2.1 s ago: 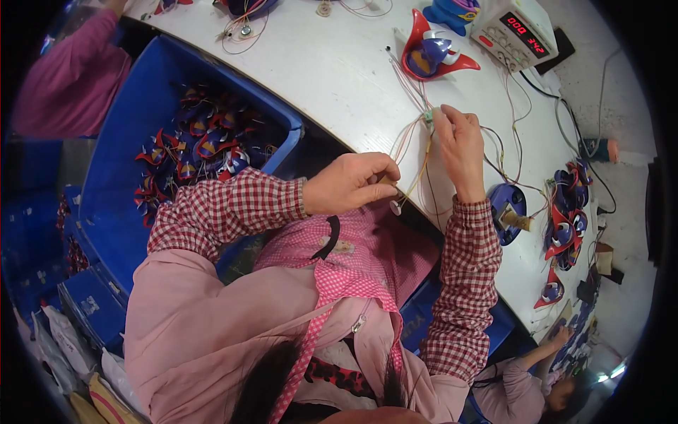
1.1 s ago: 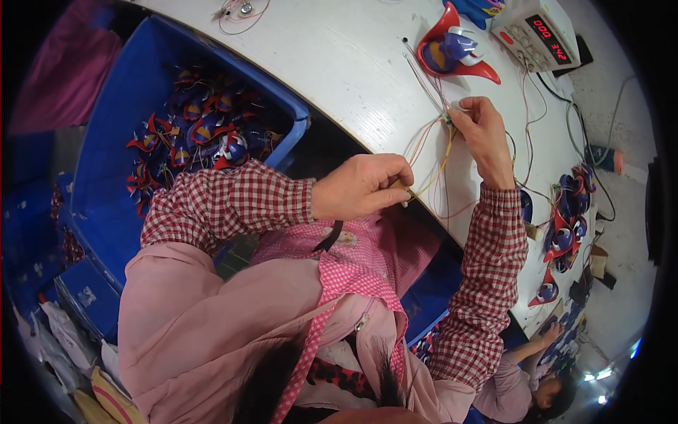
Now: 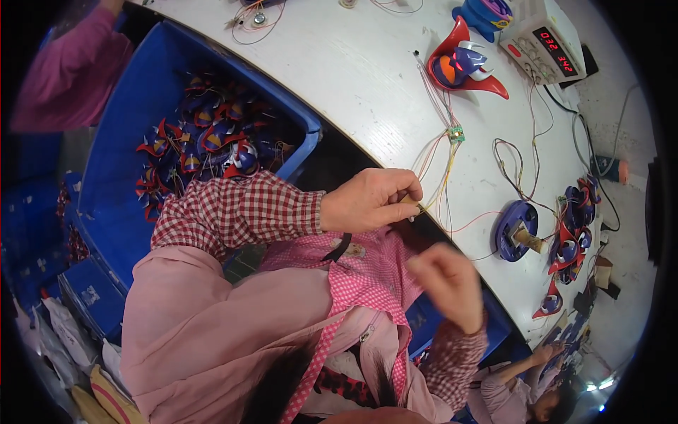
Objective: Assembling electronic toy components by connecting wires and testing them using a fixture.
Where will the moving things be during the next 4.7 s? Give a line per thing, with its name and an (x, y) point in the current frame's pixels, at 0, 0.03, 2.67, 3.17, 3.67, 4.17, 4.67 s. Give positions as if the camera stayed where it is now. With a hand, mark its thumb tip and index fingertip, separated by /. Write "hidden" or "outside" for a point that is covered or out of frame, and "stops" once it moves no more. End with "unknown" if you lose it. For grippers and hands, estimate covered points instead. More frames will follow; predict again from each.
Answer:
left hand: (415, 213)/(415, 202) (416, 213)/(416, 203) (412, 215)/(417, 207) (413, 216)/(417, 208) (413, 217)/(417, 209) (404, 200)/(415, 186) (407, 197)/(417, 181)
right hand: (434, 241)/(434, 241) (413, 258)/(415, 257) (409, 230)/(400, 223) (409, 230)/(399, 222) (409, 231)/(399, 223) (416, 236)/(411, 225) (421, 236)/(415, 222)

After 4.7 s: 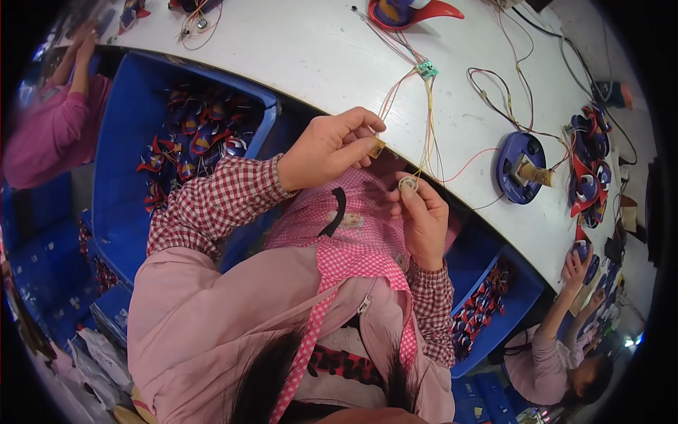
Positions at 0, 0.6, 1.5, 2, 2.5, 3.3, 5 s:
purple toy figure with red cape: (400, 11) outside (411, 7) (419, 8) (424, 18) stops
green circuit board with wires and speaker: (427, 70) (417, 70) (420, 73) (417, 81) stops
left hand: (373, 146)/(383, 128) (395, 8)/outside (358, 58)/(359, 51) (355, 57)/(355, 52) (334, 129)/(336, 114) (365, 153)/(374, 157) (414, 70)/(414, 62)
right hand: (408, 187)/(399, 174) (400, 205)/(398, 195) outside/(433, 7) (459, 6)/(450, 12) (441, 100)/(433, 98) (376, 158)/(381, 148) (401, 180)/(396, 178)

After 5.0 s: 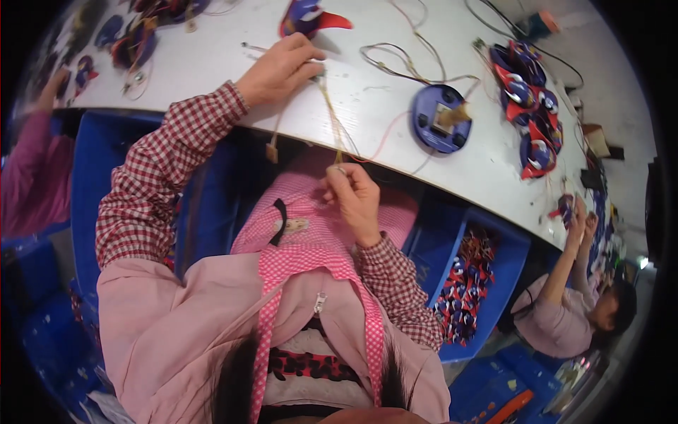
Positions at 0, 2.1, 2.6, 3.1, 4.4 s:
left hand: (317, 67)/(316, 61) (282, 165)/(288, 163) (283, 165)/(289, 164) (284, 165)/(288, 164) (283, 165)/(286, 171)

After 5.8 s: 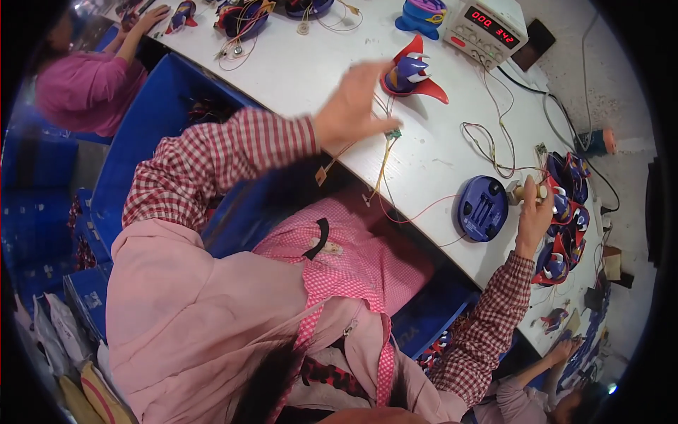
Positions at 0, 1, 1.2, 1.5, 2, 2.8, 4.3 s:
purple toy figure with red cape: (409, 74) (481, 175) (498, 192) (503, 189) (507, 193) (507, 188) outside
round blue toy base: (482, 209) (482, 209) (482, 209) (482, 209) (484, 213) (478, 214) (194, 20)
green circuit board with wires and speaker: (393, 134) (482, 204) (489, 218) (482, 221) (482, 219) (491, 231) (205, 20)
left hand: (399, 130)/(394, 68) (476, 188)/(478, 160) (495, 208)/(493, 179) (496, 206)/(489, 170) (500, 208)/(491, 158) (518, 200)/(506, 163) (187, 6)/outside
right hand: (534, 180)/(535, 182) (503, 194)/(502, 188) (517, 202)/(518, 196) (510, 199)/(518, 193) (505, 196)/(505, 190) (521, 220)/(508, 208) (427, 167)/(421, 169)

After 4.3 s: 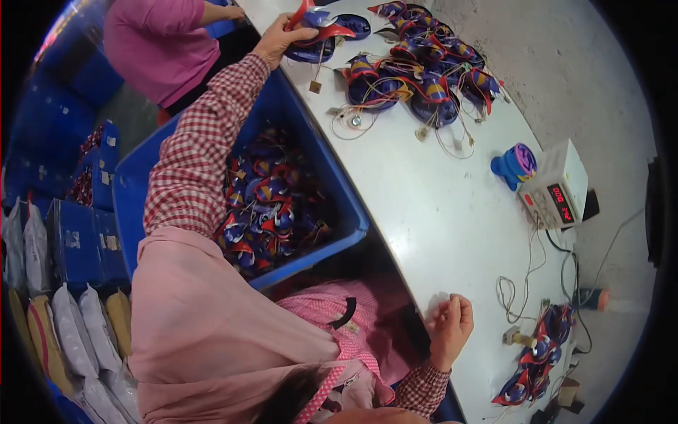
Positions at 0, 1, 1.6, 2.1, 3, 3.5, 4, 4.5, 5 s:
wired test fixture with tan handle: (518, 338) (518, 338) (518, 338) (518, 338) (526, 334) (498, 352) stops
purple toy figure with red cape: (514, 390) (514, 390) (509, 396) (510, 358) (489, 238) stops
round blue toy base: hidden hidden (515, 404) (502, 407) (490, 343) (485, 340) (484, 342) (489, 344) (489, 344)
green circuit board with wires and speaker: hidden hidden hidden (479, 359) hidden hidden (433, 245) stops
left hand: (311, 30)/(307, 15) (476, 153)/(478, 140) (497, 402)/(523, 388) (496, 347)/(531, 362) (491, 309)/(505, 288) (493, 319)/(496, 307) (496, 318)/(498, 308) (414, 213)/(422, 207) (442, 263)/(454, 259)
right hand: (458, 299)/(451, 297) (527, 411)/(526, 408) (517, 394)/(514, 393) (494, 410)/(490, 407) (533, 328)/(531, 327) (492, 348)/(501, 348) (499, 343)/(501, 341) (388, 346)/(413, 330) (375, 291)/(375, 280)

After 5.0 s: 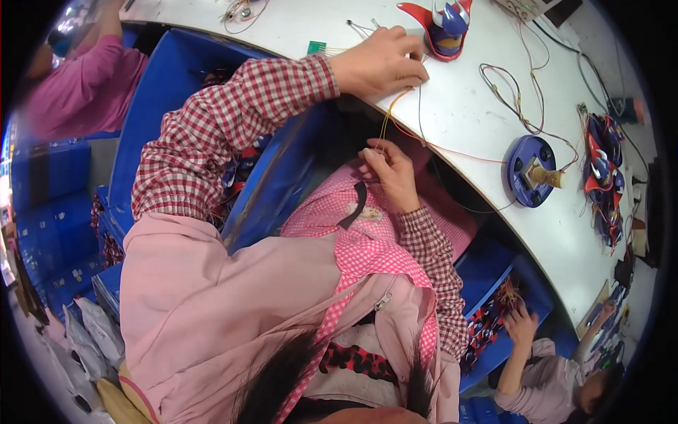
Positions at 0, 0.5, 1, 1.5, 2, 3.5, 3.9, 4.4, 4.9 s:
green circuit board with wires and speaker: (411, 83) (404, 78) (416, 72) (418, 64) (425, 68) (427, 81) stops
left hand: (416, 83)/(428, 74) (415, 80)/(418, 76) (422, 70)/(427, 62) (416, 68)/(421, 55) (344, 100)/(339, 85) (384, 145)/(377, 149) stops
right hand: (369, 153)/(367, 144) (417, 179)/(410, 177) stops

